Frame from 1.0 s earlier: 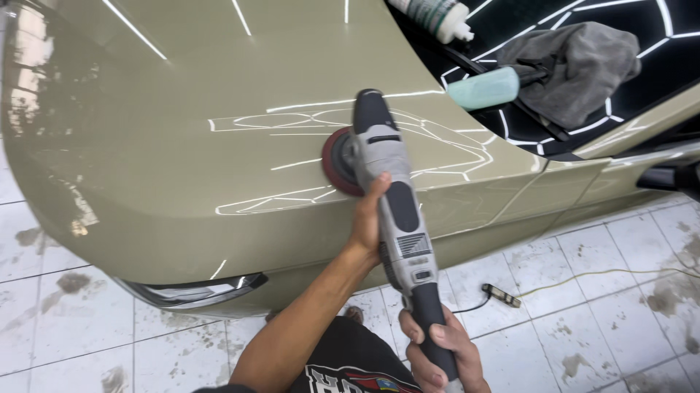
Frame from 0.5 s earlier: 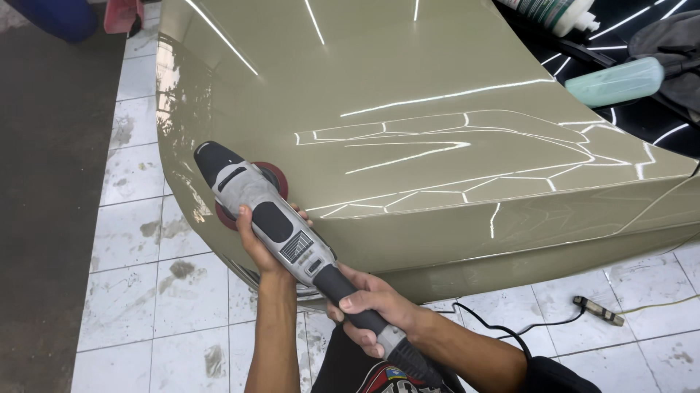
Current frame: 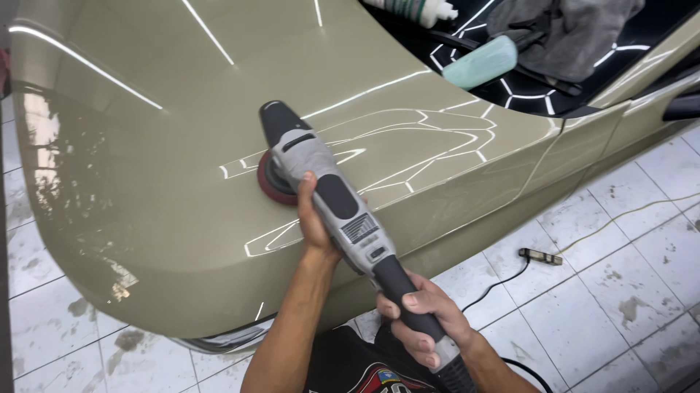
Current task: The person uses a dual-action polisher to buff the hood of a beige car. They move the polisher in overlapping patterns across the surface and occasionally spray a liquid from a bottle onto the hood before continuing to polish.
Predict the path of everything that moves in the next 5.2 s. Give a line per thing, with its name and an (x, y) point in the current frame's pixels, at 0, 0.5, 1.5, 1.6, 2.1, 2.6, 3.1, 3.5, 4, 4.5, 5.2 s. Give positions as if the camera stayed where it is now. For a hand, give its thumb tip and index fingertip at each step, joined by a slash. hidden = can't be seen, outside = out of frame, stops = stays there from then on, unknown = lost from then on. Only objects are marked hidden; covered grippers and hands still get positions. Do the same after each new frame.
grey dual-action polisher with red pad: (341, 207) (474, 186) (319, 216) (378, 206) (574, 201) (349, 255) (291, 286) (483, 260) (290, 291) (217, 292) (481, 200)
left hand: (308, 174)/(339, 191) (457, 145)/(472, 168) (284, 186)/(331, 201) (346, 170)/(380, 192) (570, 158)/(574, 178) (319, 217)/(353, 235) (258, 252)/(298, 261) (474, 219)/(485, 230) (259, 253)/(298, 266) (177, 265)/(233, 259) (461, 161)/(483, 186)
right hand: (404, 300)/(384, 291) (504, 291)/(491, 297) (379, 313)/(350, 279) (427, 316)/(395, 272) (577, 307)/(557, 315) (397, 377)/(390, 375) outside/(330, 365) (507, 392)/outside outside/(326, 376) (277, 389)/(260, 339) (512, 309)/(487, 287)

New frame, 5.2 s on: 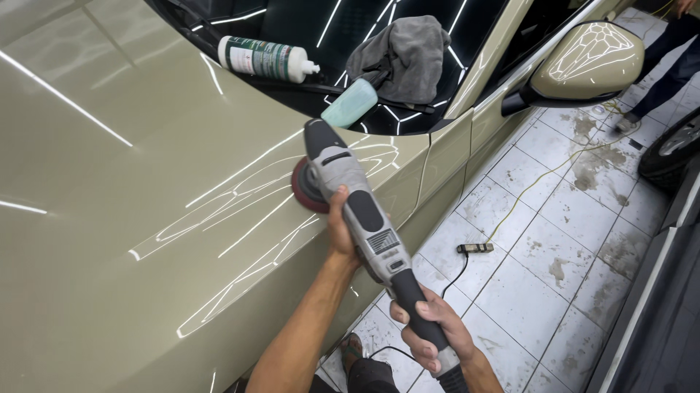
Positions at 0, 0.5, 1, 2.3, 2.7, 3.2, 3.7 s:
grey dual-action polisher with red pad: (367, 218) (449, 188) (303, 240) outside (187, 330) outside outside
left hand: (343, 189)/(369, 205) (438, 155)/(447, 174) (278, 211)/(300, 220) (8, 377)/(81, 358) (156, 296)/(206, 302) outside/(181, 361) outside
right hand: (416, 305)/(395, 293) (475, 272)/(462, 275) (360, 329)/(355, 334) outside outside outside/(213, 390) outside

